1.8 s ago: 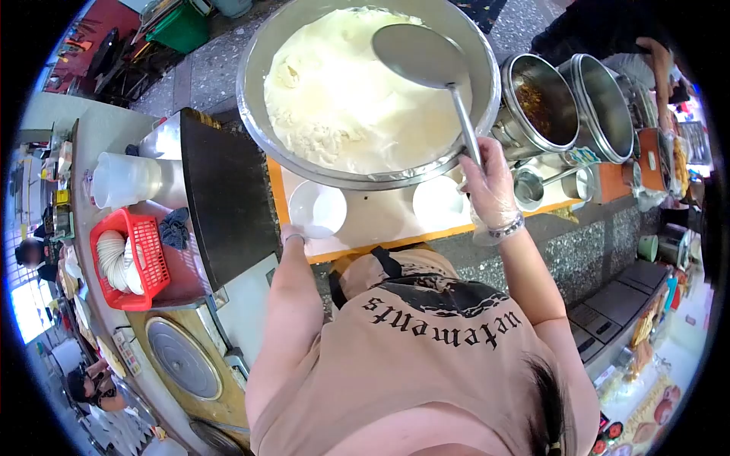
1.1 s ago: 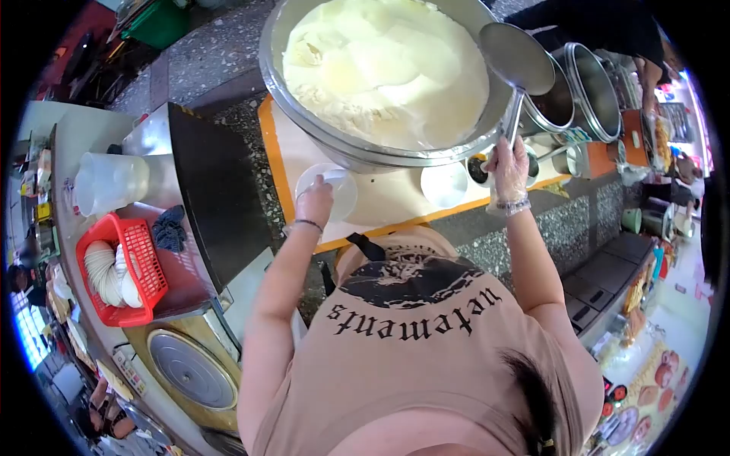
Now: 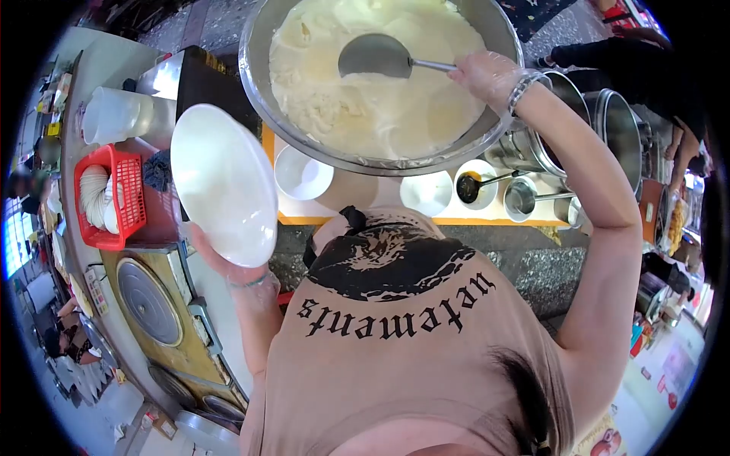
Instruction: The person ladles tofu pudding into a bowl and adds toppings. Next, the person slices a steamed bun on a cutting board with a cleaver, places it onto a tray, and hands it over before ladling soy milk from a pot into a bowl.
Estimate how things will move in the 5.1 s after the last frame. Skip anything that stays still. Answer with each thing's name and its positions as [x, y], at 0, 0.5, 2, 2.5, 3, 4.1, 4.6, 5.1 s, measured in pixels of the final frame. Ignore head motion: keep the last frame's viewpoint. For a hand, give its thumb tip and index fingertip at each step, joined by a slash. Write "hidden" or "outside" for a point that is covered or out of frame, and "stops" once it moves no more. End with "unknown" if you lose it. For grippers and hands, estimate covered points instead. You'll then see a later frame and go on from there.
flat metal ladle: [396, 60] [397, 100] [423, 70] [420, 114] [426, 55] [389, 73] [382, 119] [392, 118]
white bowl: [224, 185] [213, 147] [267, 109] [258, 110] [250, 112] [260, 103] [244, 113] [239, 120]
left hand: [194, 226]/[210, 187] [163, 199]/[177, 160] [197, 150]/[222, 115] unknown
right hand: [451, 73]/[465, 72] [454, 102]/[470, 109] [479, 72]/[483, 67] [472, 104]/[477, 101] [501, 45]/[504, 43] [448, 89]/[454, 85] [442, 131]/[450, 128] [454, 134]/[466, 131]

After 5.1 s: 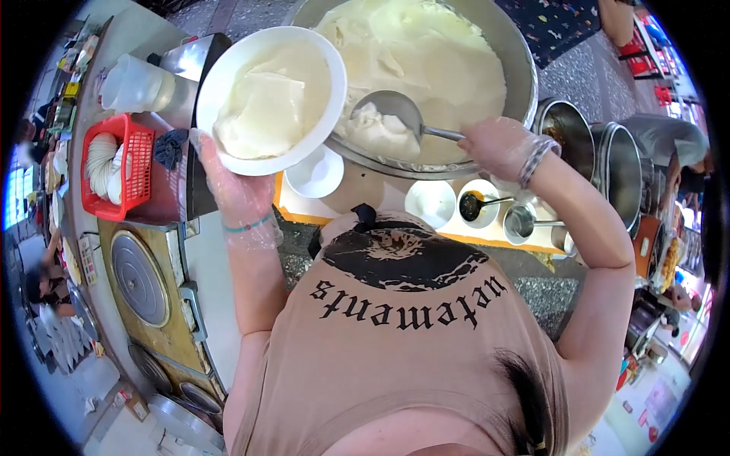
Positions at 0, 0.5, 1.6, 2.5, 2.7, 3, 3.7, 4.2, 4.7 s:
flat metal ladle: [408, 125] [437, 67] [501, 241] [487, 218] stops
white bowl: [271, 100] [275, 117] [380, 180] [498, 247] [506, 242] [521, 231] [540, 220] [538, 212] [544, 211]
black ladle: [486, 203] [486, 203] [486, 203] [483, 200] [506, 200] [525, 207] [579, 207] [582, 171] [570, 170]
left hand: [200, 135]/[234, 102] [206, 144]/[238, 113] [312, 193]/[336, 162] [500, 287]/[484, 251] [505, 284]/[490, 246] [510, 266]/[502, 229] [524, 247]/[522, 208] [522, 229]/[520, 202] [525, 218]/[524, 197]
right hand: [465, 144]/[476, 143] [508, 87]/[515, 92] [521, 275]/[522, 276] [525, 198]/[521, 195] [541, 212]/[537, 208] [561, 229]/[561, 222] [609, 248]/[604, 243] [598, 191]/[598, 185] [578, 195]/[577, 196]

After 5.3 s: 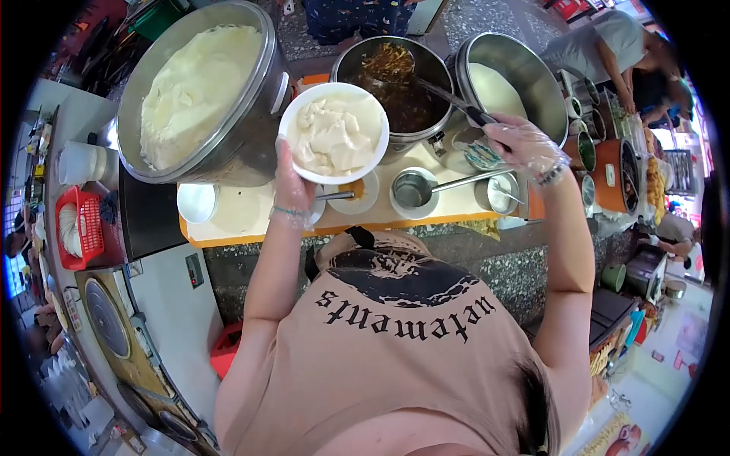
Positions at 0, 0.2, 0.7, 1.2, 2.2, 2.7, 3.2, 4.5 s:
white bowl: [333, 132] [340, 123] [360, 117] [357, 121] [311, 161] [379, 164] [536, 185] [552, 145]
black ladle: [424, 84] [424, 90] [417, 101] [476, 111] [375, 185] [366, 180] stops
left hand: [281, 140]/[303, 127] [290, 125]/[315, 113] [308, 112]/[333, 105] [300, 126]/[321, 113] [257, 171]/[285, 154] [325, 156]/[352, 145] [504, 158]/[506, 158] [553, 135]/[546, 135]
right hand: [486, 128]/[480, 127] [501, 140]/[493, 138] [483, 184]/[480, 160] [523, 205]/[518, 185] [412, 188]/[412, 187] [438, 168]/[436, 165] [572, 197]/[557, 178] [575, 150]/[560, 145]

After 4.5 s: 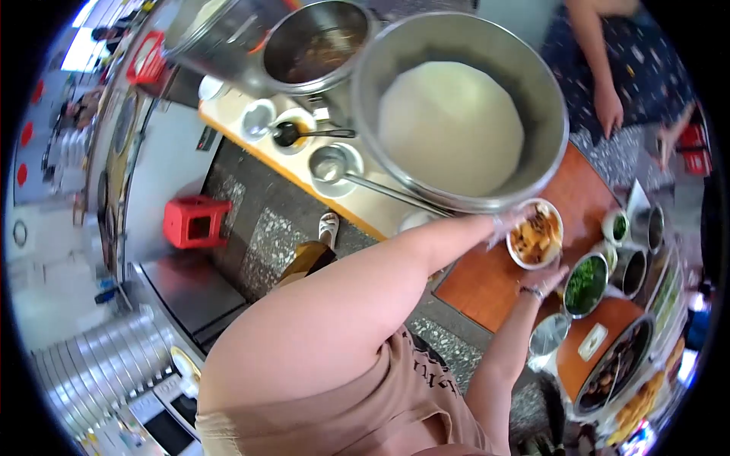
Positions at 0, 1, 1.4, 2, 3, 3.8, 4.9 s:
flat metal ladle: [263, 123] [263, 123] [263, 123] [263, 123] [273, 138] [160, 30] [190, 6]
white bowl: [211, 88] [211, 88] [211, 82] [212, 82] [187, 80] [152, 22] [173, 10]
left hand: [535, 213]/[534, 213] [152, 160]/[157, 155] [162, 110]/[167, 107] [208, 87]/[212, 84] [176, 86]/[184, 85] [138, 36]/[148, 29] [172, 15]/[185, 11]
right hand: [567, 267]/[555, 248] [170, 121]/[174, 124] [218, 86]/[224, 88] [212, 83]/[220, 85] [287, 140]/[293, 143] [148, 48]/[149, 56] [181, 41]/[184, 38]

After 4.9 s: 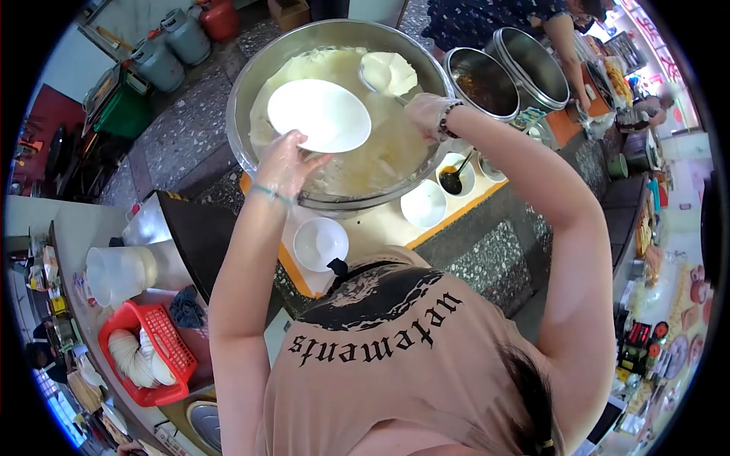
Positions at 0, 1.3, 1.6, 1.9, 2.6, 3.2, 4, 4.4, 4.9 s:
flat metal ladle: [390, 84] [398, 113] [384, 91] [381, 77] [348, 75] [414, 82] [378, 109] [365, 96] [353, 56]
white bowl: [319, 115] [287, 94] [283, 98] [288, 100] [309, 90] [278, 96] [270, 103] [268, 106] [283, 105]
left hand: [306, 135]/[309, 125] [281, 133]/[276, 101] [276, 137]/[272, 106] [282, 137]/[277, 110] [310, 122]/[310, 101] [275, 133]/[268, 101] [266, 141]/[261, 110] [266, 143]/[261, 113] [282, 140]/[276, 110]
right hand: [431, 137]/[430, 131] [444, 127]/[451, 130] [409, 110]/[416, 117] [413, 110]/[416, 111] [413, 101]/[410, 100] [449, 107]/[451, 107] [434, 130]/[423, 128] [423, 126]/[412, 121] [433, 86]/[424, 79]

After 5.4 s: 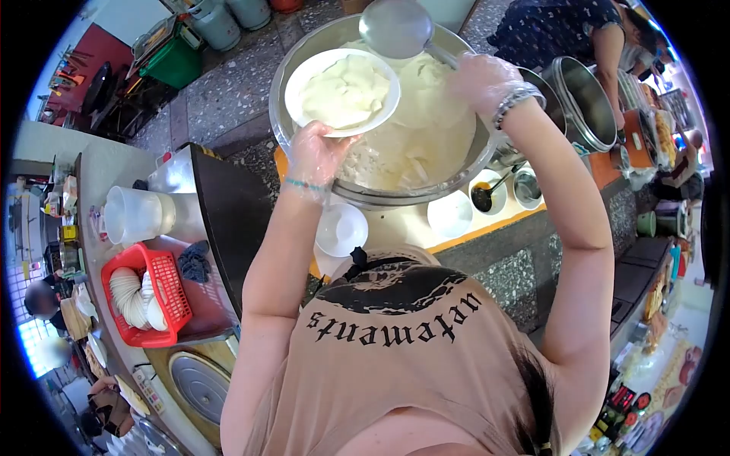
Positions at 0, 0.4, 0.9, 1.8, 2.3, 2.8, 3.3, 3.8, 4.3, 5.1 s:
flat metal ladle: [413, 38] [427, 83] [382, 97] [426, 67] [532, 239] [516, 196] stops
white bowl: [342, 92] [309, 96] [333, 105] [379, 127] [438, 193] [486, 207] [517, 207] [533, 177] [543, 167] [541, 150]
black ladle: [492, 190] [492, 190] [492, 190] [492, 190] [492, 190] [492, 190] [485, 185] [548, 180] [537, 107] [555, 113]
left hand: [329, 126]/[332, 95] [300, 137]/[298, 99] unknown
right hand: [464, 82]/[467, 78] [459, 111]/[460, 112] [430, 125]/[423, 124] [508, 119]/[509, 114] [548, 266]/[552, 266] [508, 192]/[505, 190] [523, 166]/[519, 163] [599, 176]/[598, 172] [576, 132]/[574, 128] [599, 139]/[596, 148]

